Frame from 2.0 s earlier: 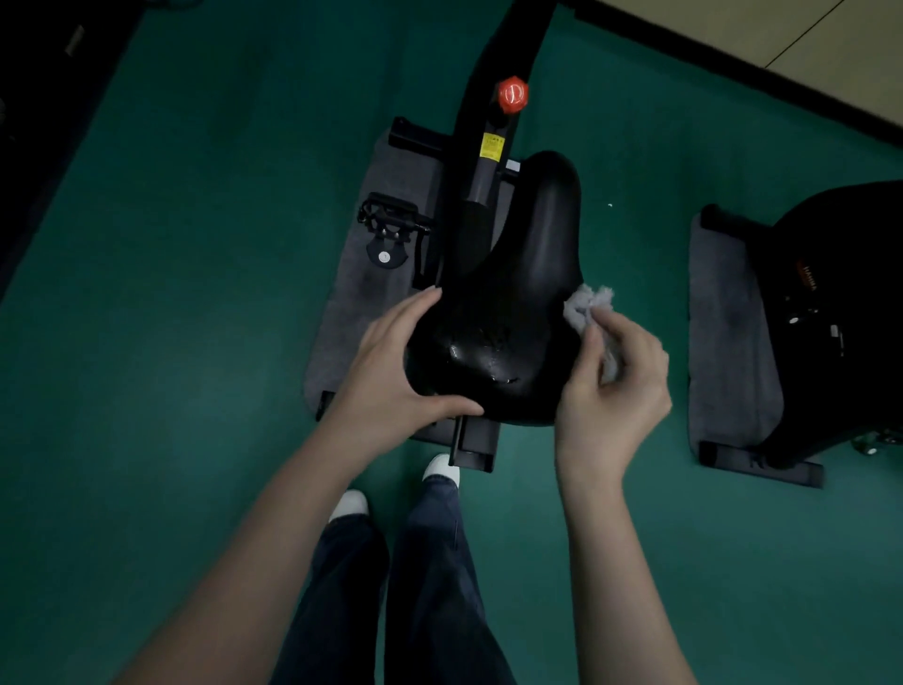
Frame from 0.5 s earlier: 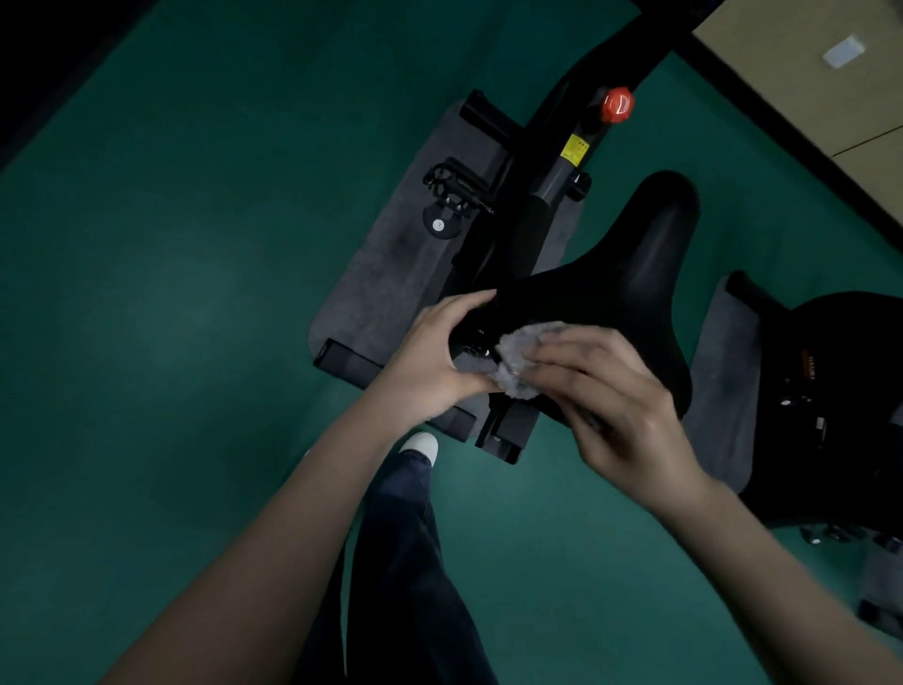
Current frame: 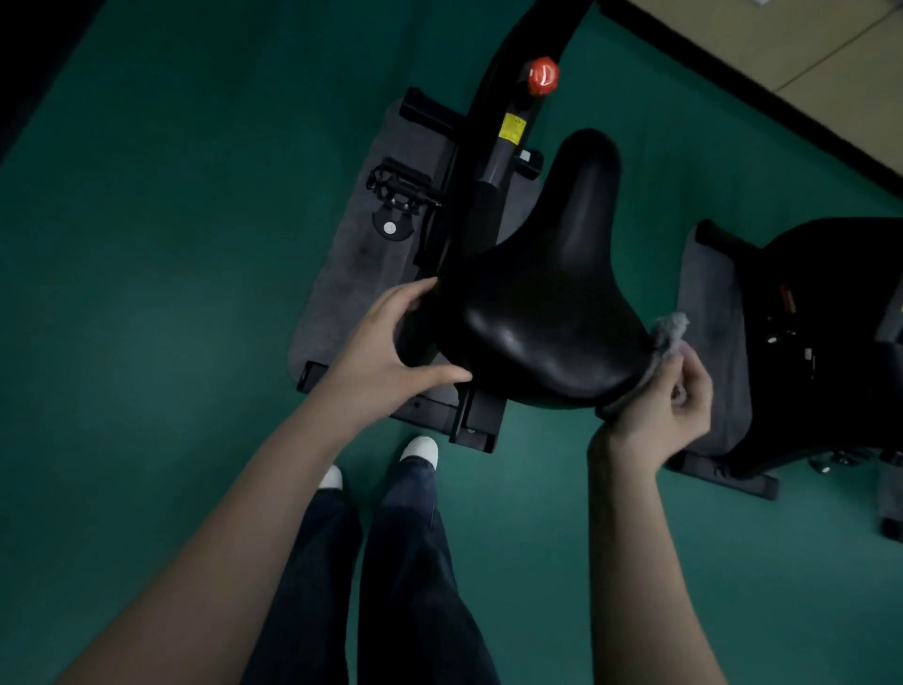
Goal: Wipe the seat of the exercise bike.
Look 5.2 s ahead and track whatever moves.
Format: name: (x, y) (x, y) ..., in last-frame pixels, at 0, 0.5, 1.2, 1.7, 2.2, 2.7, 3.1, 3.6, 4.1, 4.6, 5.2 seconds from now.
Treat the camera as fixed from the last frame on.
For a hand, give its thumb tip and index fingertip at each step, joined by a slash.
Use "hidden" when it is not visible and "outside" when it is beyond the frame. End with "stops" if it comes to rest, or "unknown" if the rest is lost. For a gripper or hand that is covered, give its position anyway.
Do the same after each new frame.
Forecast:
gray cleaning cloth: (660, 353) (600, 373) (549, 322) (704, 450) (885, 680) outside outside outside outside outside outside
left hand: (472, 374)/(441, 277) (473, 376)/(451, 279) (467, 373)/(440, 280) (476, 388)/(467, 287) (694, 501)/(687, 394) outside outside outside outside outside outside
right hand: (674, 358)/(672, 345) (590, 389)/(614, 366) (562, 352)/(562, 327) (719, 439)/(729, 422) (900, 662)/outside outside outside outside outside outside outside

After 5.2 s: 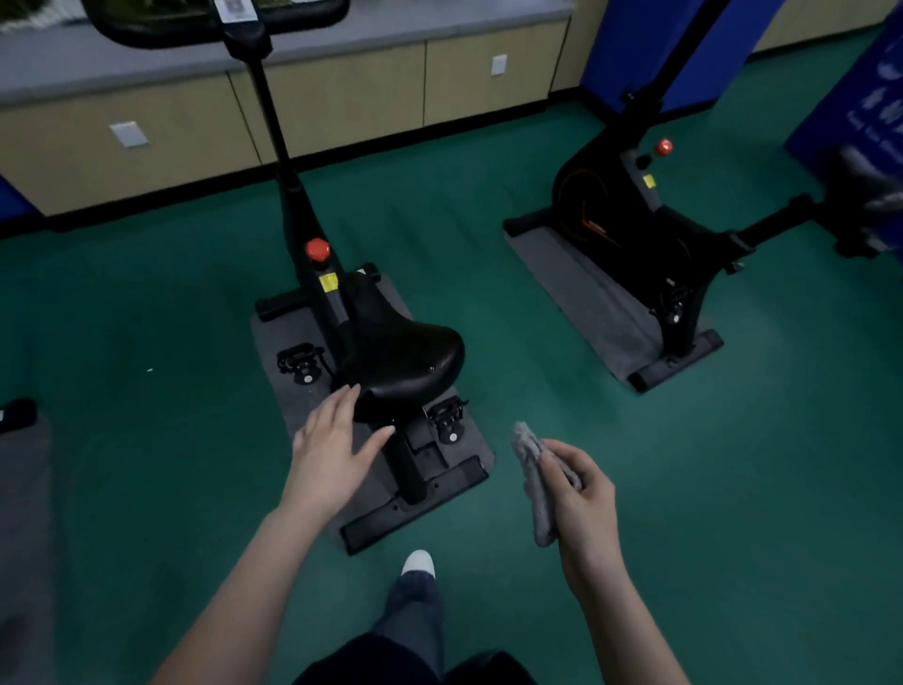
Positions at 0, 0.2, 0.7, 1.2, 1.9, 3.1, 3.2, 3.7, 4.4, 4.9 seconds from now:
gray cleaning cloth: (538, 479) (522, 432) (446, 303) (344, 337) (326, 297) (406, 308) (409, 309) (408, 344) (438, 325) (466, 339)
left hand: (388, 422)/(354, 379) (375, 381)/(341, 351) (374, 339)/(347, 333) (367, 348)/(345, 350) (371, 345)/(344, 345) (369, 345)/(347, 343) (371, 346)/(347, 344) (371, 353)/(349, 348) (373, 351)/(346, 348) (410, 408)/(329, 378)
right hand: (540, 453)/(533, 446) (521, 410)/(517, 404) (441, 295)/(433, 289) (358, 335)/(344, 337) (333, 292)/(327, 296) (396, 304)/(393, 305) (398, 305)/(396, 303) (425, 350)/(407, 338) (434, 321)/(425, 322) (467, 338)/(464, 328)

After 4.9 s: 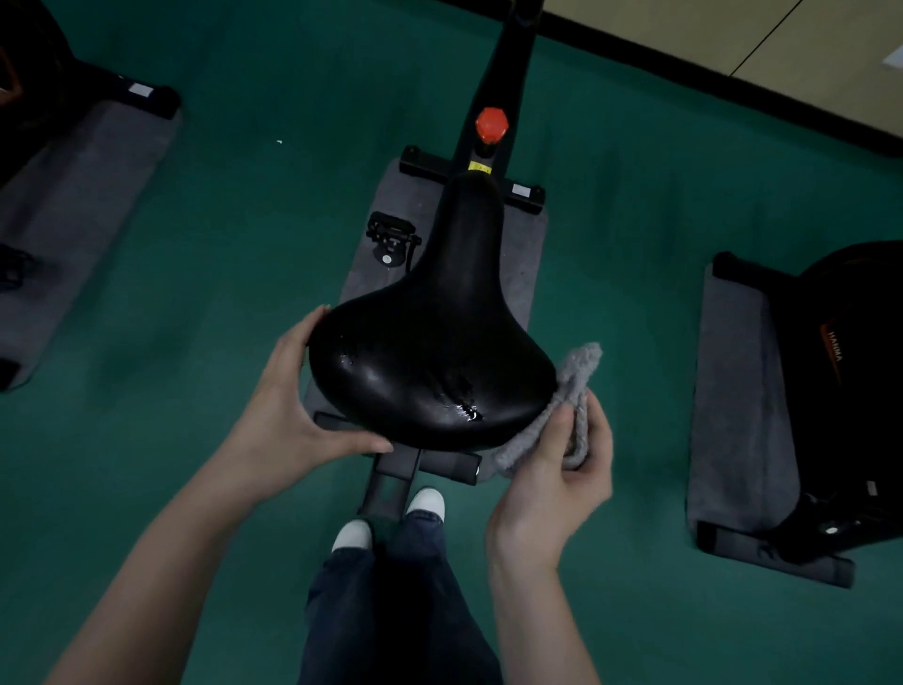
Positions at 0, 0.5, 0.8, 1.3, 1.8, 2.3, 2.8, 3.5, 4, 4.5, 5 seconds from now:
gray cleaning cloth: (562, 407) (411, 380) (456, 282) (363, 337) (326, 418) (288, 360) (494, 410) (571, 365) (559, 428) (421, 385) (580, 493)
left hand: (390, 451)/(333, 305) (384, 444)/(332, 309) (382, 444)/(326, 305) (389, 437)/(312, 328) (390, 434)/(330, 366) (388, 435)/(321, 371) (376, 434)/(308, 339) (366, 435)/(319, 331) (355, 447)/(319, 330) (359, 424)/(321, 328) (345, 427)/(313, 326)
right hand: (564, 408)/(574, 388) (427, 416)/(421, 373) (469, 294)/(469, 267) (386, 353)/(359, 321) (352, 409)/(314, 412) (289, 351)/(272, 363) (504, 428)/(494, 399) (574, 377)/(576, 356) (561, 429)/(561, 408) (442, 425)/(429, 390) (587, 489)/(591, 461)

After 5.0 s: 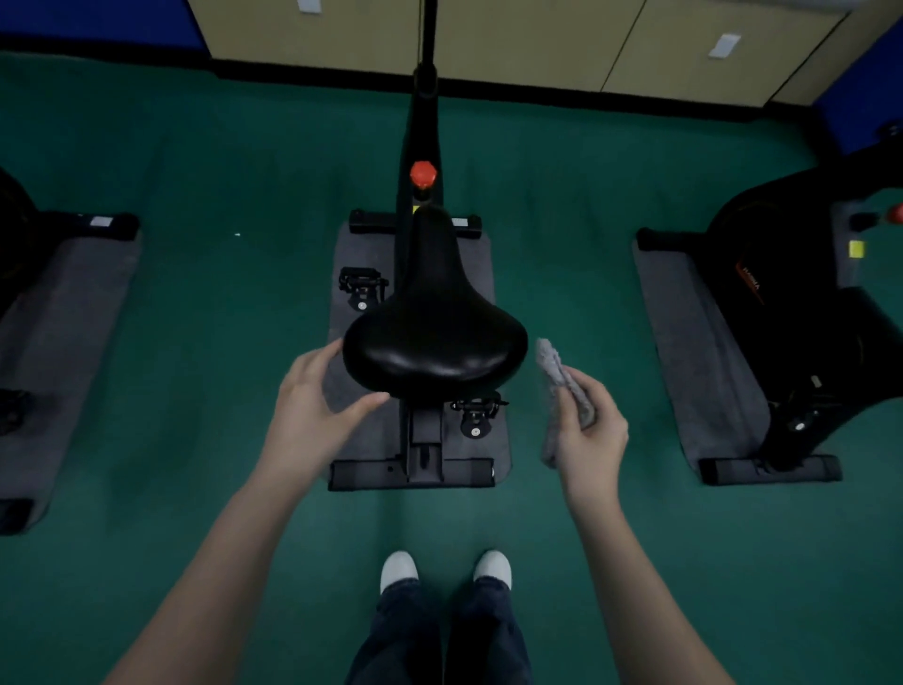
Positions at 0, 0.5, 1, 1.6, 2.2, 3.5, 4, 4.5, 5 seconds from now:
gray cleaning cloth: (559, 394) (793, 498) outside outside outside outside outside outside outside
left hand: (386, 393)/(343, 333) (567, 431)/(552, 362) outside outside outside outside outside outside outside
right hand: (563, 390)/(559, 370) (798, 486)/(799, 471) outside outside outside outside outside outside outside

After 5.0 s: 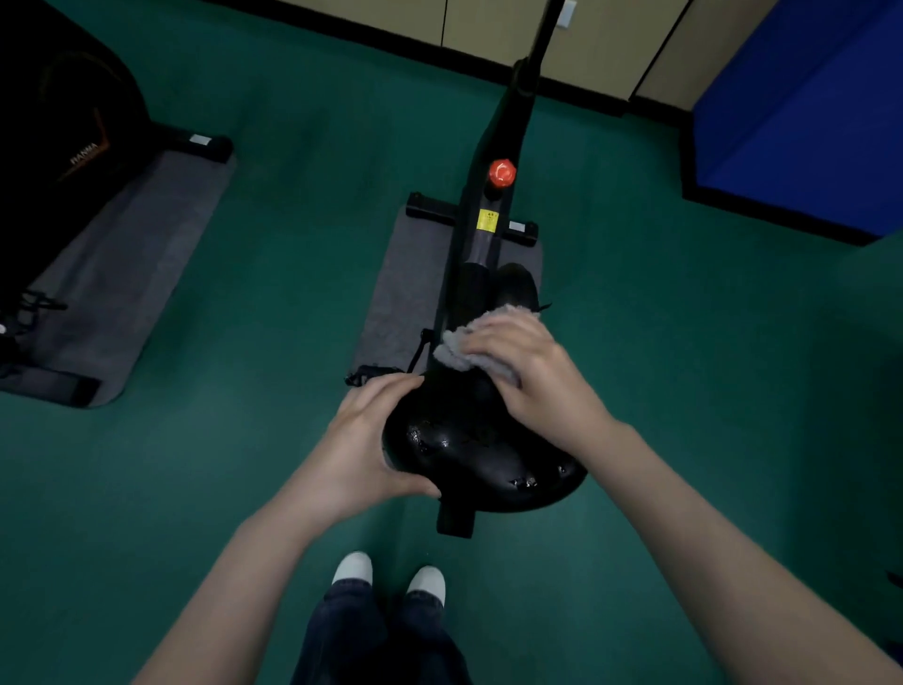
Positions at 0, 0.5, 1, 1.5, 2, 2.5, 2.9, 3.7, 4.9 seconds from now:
gray cleaning cloth: (473, 352) (440, 349) (541, 284) (551, 346) (493, 418) (546, 397) (590, 422) (496, 460) (379, 412)
left hand: (443, 493)/(427, 372) (442, 495)/(426, 374) (443, 496)/(425, 369) (444, 494)/(427, 372) (444, 493)/(428, 374) (441, 494)/(429, 376) (439, 491)/(427, 374) (440, 492)/(422, 376) (433, 488)/(381, 424)
right hand: (480, 359)/(466, 349) (447, 343)/(438, 345) (538, 277)/(530, 274) (542, 329)/(530, 331) (523, 444)/(502, 417) (566, 415)/(549, 392) (584, 424)/(582, 403) (499, 490)/(503, 455) (394, 412)/(367, 404)

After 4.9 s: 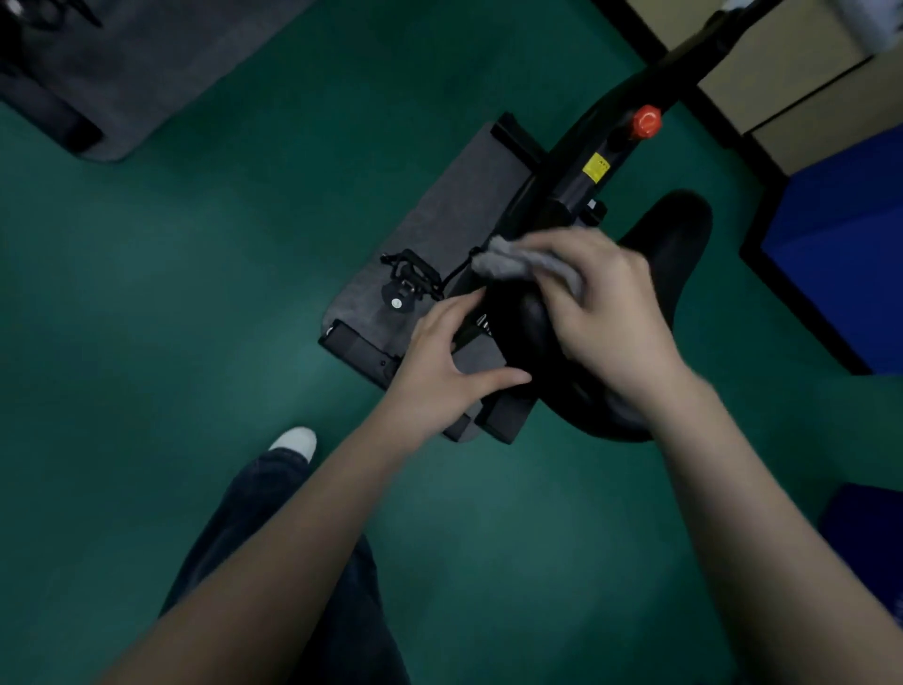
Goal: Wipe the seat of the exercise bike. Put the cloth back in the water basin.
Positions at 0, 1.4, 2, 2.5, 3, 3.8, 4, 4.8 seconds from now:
gray cleaning cloth: (523, 264) (573, 319) (657, 391) (844, 582) outside outside outside outside
left hand: (527, 373)/(487, 289) (573, 412)/(545, 366) (527, 406)/(516, 374) (619, 377)/(633, 366) outside outside outside outside
right hand: (542, 271)/(514, 249) (605, 351)/(584, 315) (652, 422)/(663, 384) (841, 568)/(872, 543) outside outside outside outside

